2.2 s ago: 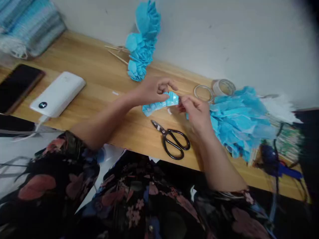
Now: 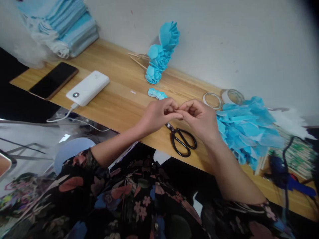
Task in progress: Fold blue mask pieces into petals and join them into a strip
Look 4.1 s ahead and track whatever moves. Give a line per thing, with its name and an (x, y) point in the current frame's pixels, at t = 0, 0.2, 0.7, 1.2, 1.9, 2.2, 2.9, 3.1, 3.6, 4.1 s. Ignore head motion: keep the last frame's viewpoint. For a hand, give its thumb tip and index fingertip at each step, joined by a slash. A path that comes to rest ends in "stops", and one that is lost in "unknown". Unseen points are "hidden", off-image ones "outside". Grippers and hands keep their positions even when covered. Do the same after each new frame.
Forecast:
strip of joined blue petals: (158, 94) (158, 94) (158, 94) (158, 94) (158, 94) (158, 94) (179, 92) stops
left hand: (180, 116)/(175, 113) (175, 119)/(171, 120) (133, 93)/(134, 93) (133, 94)/(130, 95) (134, 102)/(132, 104) (130, 101)/(135, 100) (131, 99)/(134, 100) stops
right hand: (174, 110)/(179, 111) (171, 112)/(174, 114) (190, 121)/(186, 119) (192, 113)/(188, 113) (195, 117)/(191, 111) (166, 109)/(172, 90) (185, 99)/(188, 89) (191, 102)/(195, 84) (194, 105)/(196, 84) (202, 114)/(206, 92)

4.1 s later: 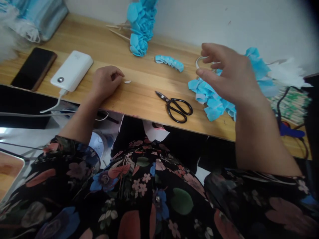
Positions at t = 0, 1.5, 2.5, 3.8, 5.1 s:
strip of joined blue petals: (169, 62) (165, 63) (159, 72) (169, 46) (169, 46)
left hand: (120, 78)/(122, 78) (128, 83)/(126, 85) (129, 77)/(133, 77) (133, 66)/(133, 72) (225, 99)/(224, 102)
right hand: (193, 74)/(195, 49) (170, 73)/(168, 53) (164, 77)/(159, 62) (213, 89)/(206, 79) (250, 83)/(251, 77)

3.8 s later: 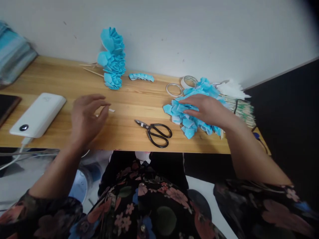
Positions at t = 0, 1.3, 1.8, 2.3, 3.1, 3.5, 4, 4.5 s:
blue and white square mask piece: hidden (219, 106) (213, 90) (207, 73) (204, 73) (167, 81) (141, 89) (134, 84)
left hand: (108, 104)/(110, 107) (195, 117)/(195, 120) (200, 121)/(201, 128) (203, 118)/(200, 124) (166, 116)/(167, 118) (103, 122)/(110, 115) (146, 91)/(142, 83) (136, 83)/(133, 83)
right hand: (183, 111)/(176, 103) (208, 105)/(208, 100) unknown

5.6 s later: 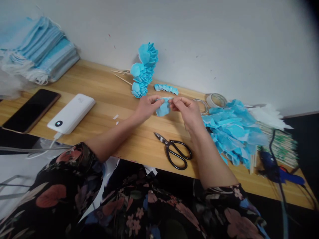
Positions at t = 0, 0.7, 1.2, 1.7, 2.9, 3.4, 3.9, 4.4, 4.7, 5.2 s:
black scissors: (172, 148) (167, 145) (199, 109) (179, 120) (178, 123) (178, 123) (178, 123) (177, 124) (180, 121) (173, 128)
blue and white square mask piece: (163, 107) (159, 102) (157, 105) (156, 117) (157, 121) (156, 121) (155, 121) (155, 120) (152, 106) (153, 103)
left hand: (164, 100)/(165, 104) (159, 93)/(159, 97) (164, 96)/(161, 100) (167, 112)/(162, 113) (168, 118)/(163, 119) (167, 119)/(162, 118) (166, 118)/(163, 118) (164, 120)/(161, 118) (158, 99)/(155, 103) (156, 94)/(156, 99)
right hand: (170, 97)/(170, 103) (174, 151)/(170, 141) (187, 112)/(186, 95) (171, 125)/(170, 110) (169, 132)/(166, 115) (170, 129)/(168, 117) (169, 132)/(166, 117) (172, 131)/(168, 119) (173, 129)/(173, 112) (176, 118)/(171, 119)

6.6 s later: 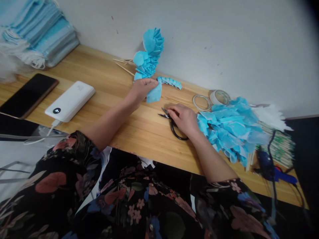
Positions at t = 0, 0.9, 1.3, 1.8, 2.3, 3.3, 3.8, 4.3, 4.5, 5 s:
blue and white square mask piece: (155, 92) (155, 92) (152, 87) (148, 78) (155, 53) (172, 98) (181, 89) (172, 97) (174, 99) (170, 100)
left hand: (157, 82)/(157, 87) (157, 82)/(157, 87) (154, 76)/(154, 81) (149, 64)/(149, 72) (155, 20)/(156, 37) (172, 84)/(171, 90) (184, 96)/(182, 94) (170, 94)/(172, 92) (172, 95)/(174, 95) (169, 84)/(173, 92)
right hand: (169, 110)/(165, 110) (173, 109)/(176, 111) (157, 115)/(153, 115) (145, 115)/(151, 121) (129, 94)/(124, 97) (177, 98)/(178, 100) (179, 101)/(175, 98) (178, 100)/(180, 94) (178, 101)/(180, 97) (181, 103)/(175, 101)

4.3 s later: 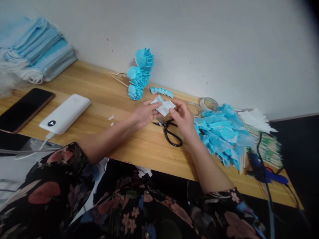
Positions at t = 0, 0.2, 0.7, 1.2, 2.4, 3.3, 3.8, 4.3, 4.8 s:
blue and white square mask piece: (163, 106) (166, 108) (162, 109) (164, 117) (164, 101) (165, 104) (163, 104) (165, 105) (169, 104)
left hand: (162, 103)/(163, 101) (164, 104)/(165, 104) (160, 94)/(164, 101) (166, 113)/(169, 99) (168, 104)/(166, 97) (163, 111)/(169, 96) (164, 110)/(168, 96) (167, 112)/(168, 95) (167, 106)/(161, 107)
right hand: (168, 108)/(171, 103) (169, 110)/(171, 106) (172, 111)/(166, 109) (171, 107)/(169, 105) (170, 114)/(165, 106) (167, 113)/(169, 106) (166, 110)/(169, 112) (167, 111)/(169, 103) (168, 109)/(172, 111)

